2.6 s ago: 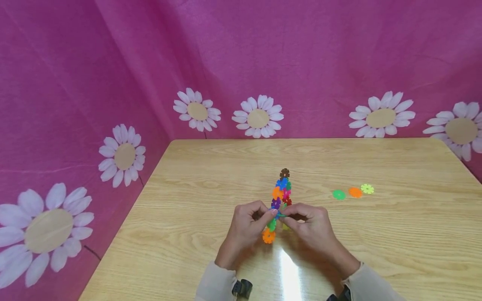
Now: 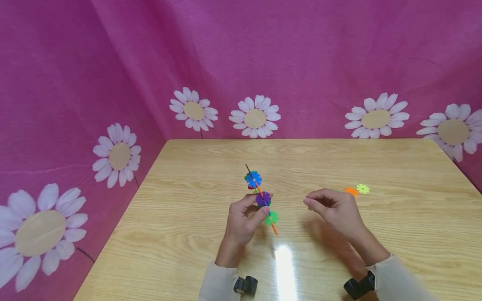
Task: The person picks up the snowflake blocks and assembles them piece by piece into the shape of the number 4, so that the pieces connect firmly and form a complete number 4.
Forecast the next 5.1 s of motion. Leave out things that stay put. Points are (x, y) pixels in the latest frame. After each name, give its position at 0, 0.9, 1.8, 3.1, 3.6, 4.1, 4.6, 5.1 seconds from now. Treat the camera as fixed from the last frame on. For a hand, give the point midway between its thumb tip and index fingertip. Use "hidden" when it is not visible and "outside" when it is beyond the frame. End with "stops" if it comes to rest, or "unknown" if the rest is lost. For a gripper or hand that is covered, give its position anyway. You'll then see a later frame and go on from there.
green snowflake block: (336, 195) (334, 195) (334, 192) (290, 207) (283, 210) (280, 210) (281, 208) (283, 207)
right hand: (306, 199) (333, 187) (332, 192) (289, 203) (284, 204) stops

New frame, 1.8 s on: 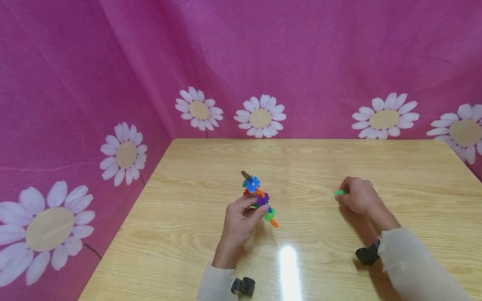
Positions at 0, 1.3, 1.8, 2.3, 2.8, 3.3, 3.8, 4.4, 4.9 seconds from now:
multicolored snowflake block assembly: (261, 198) (266, 200) (268, 201) (269, 200) (271, 199) (273, 199) (269, 198) (267, 196) (265, 196)
green snowflake block: (340, 193) (295, 208) (288, 210) (285, 211) (286, 209) (287, 208) (285, 207) (283, 206) (279, 206)
left hand: (269, 200) (275, 202) (276, 202) (277, 203) (280, 201) (282, 201) (279, 200) (274, 198) (272, 199)
right hand: (338, 193) (294, 204) (289, 205) (287, 206) (289, 204) (290, 203) (299, 200) (333, 186) (351, 181)

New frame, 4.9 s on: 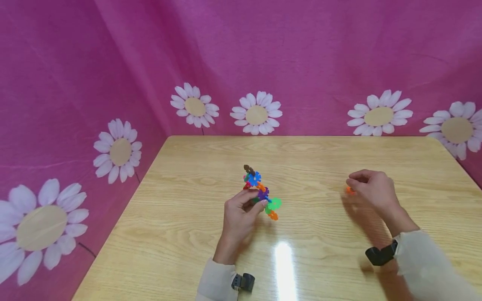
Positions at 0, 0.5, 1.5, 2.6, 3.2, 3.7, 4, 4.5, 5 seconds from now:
orange snowflake block: (350, 190) (351, 191) (352, 189) (314, 194) (293, 203) (289, 205) stops
right hand: (346, 178) (351, 185) (349, 189) (313, 193) (293, 202) (288, 204) stops

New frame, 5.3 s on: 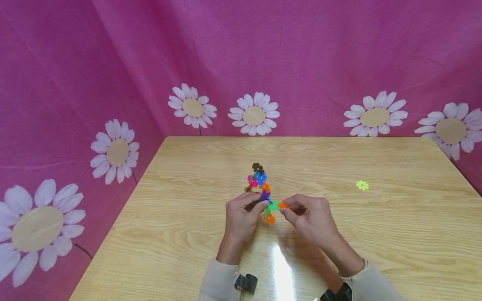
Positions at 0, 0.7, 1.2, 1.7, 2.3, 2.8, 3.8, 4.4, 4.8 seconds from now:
yellow snowflake block: (362, 185) (362, 185) (362, 185) (361, 184) (360, 184) (360, 184) (360, 182) (338, 187) (322, 193)
right hand: (283, 206) (296, 201) (317, 191) (338, 183) (356, 182) (359, 183) (356, 182) (335, 184) (321, 188)

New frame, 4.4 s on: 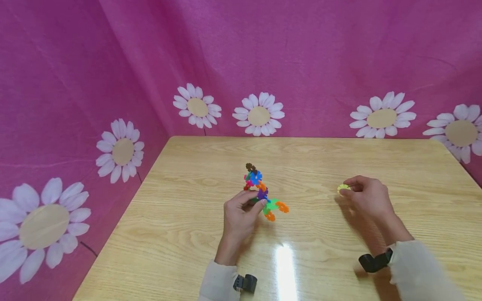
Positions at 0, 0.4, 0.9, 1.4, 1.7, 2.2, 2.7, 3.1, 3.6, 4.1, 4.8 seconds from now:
yellow snowflake block: (343, 189) (327, 195) (310, 204) (296, 207) (293, 207) stops
right hand: (340, 186) (326, 190) (308, 200) (297, 202) (294, 202) stops

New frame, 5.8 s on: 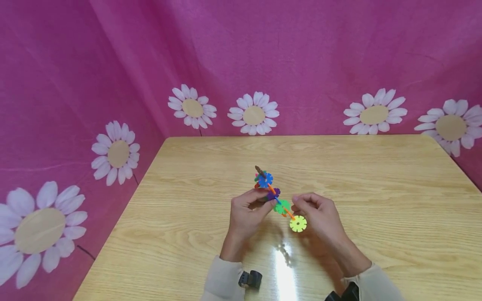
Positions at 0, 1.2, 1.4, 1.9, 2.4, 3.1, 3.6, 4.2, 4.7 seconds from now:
multicolored snowflake block assembly: (273, 194) (285, 196) (286, 197) (286, 199) (284, 200) (287, 204) (291, 209) (293, 211) (293, 214)
green snowflake block: (283, 207) (291, 210) (293, 211) (294, 212) (292, 215) (295, 220) (300, 224) (303, 227) (305, 228)
orange snowflake block: (291, 215) (293, 220) (294, 221) (293, 225) (291, 227) (293, 231) (298, 235) (303, 237) (306, 238)
yellow snowflake block: (298, 223) (295, 232) (298, 234) (294, 238) (291, 240) (292, 243) (296, 247) (304, 248) (307, 250)
left hand: (277, 195) (286, 196) (286, 197) (287, 199) (265, 191) (269, 193) (271, 194) (273, 201) (274, 206)
right hand: (294, 197) (296, 204) (298, 204) (300, 205) (301, 205) (308, 207) (311, 213) stops

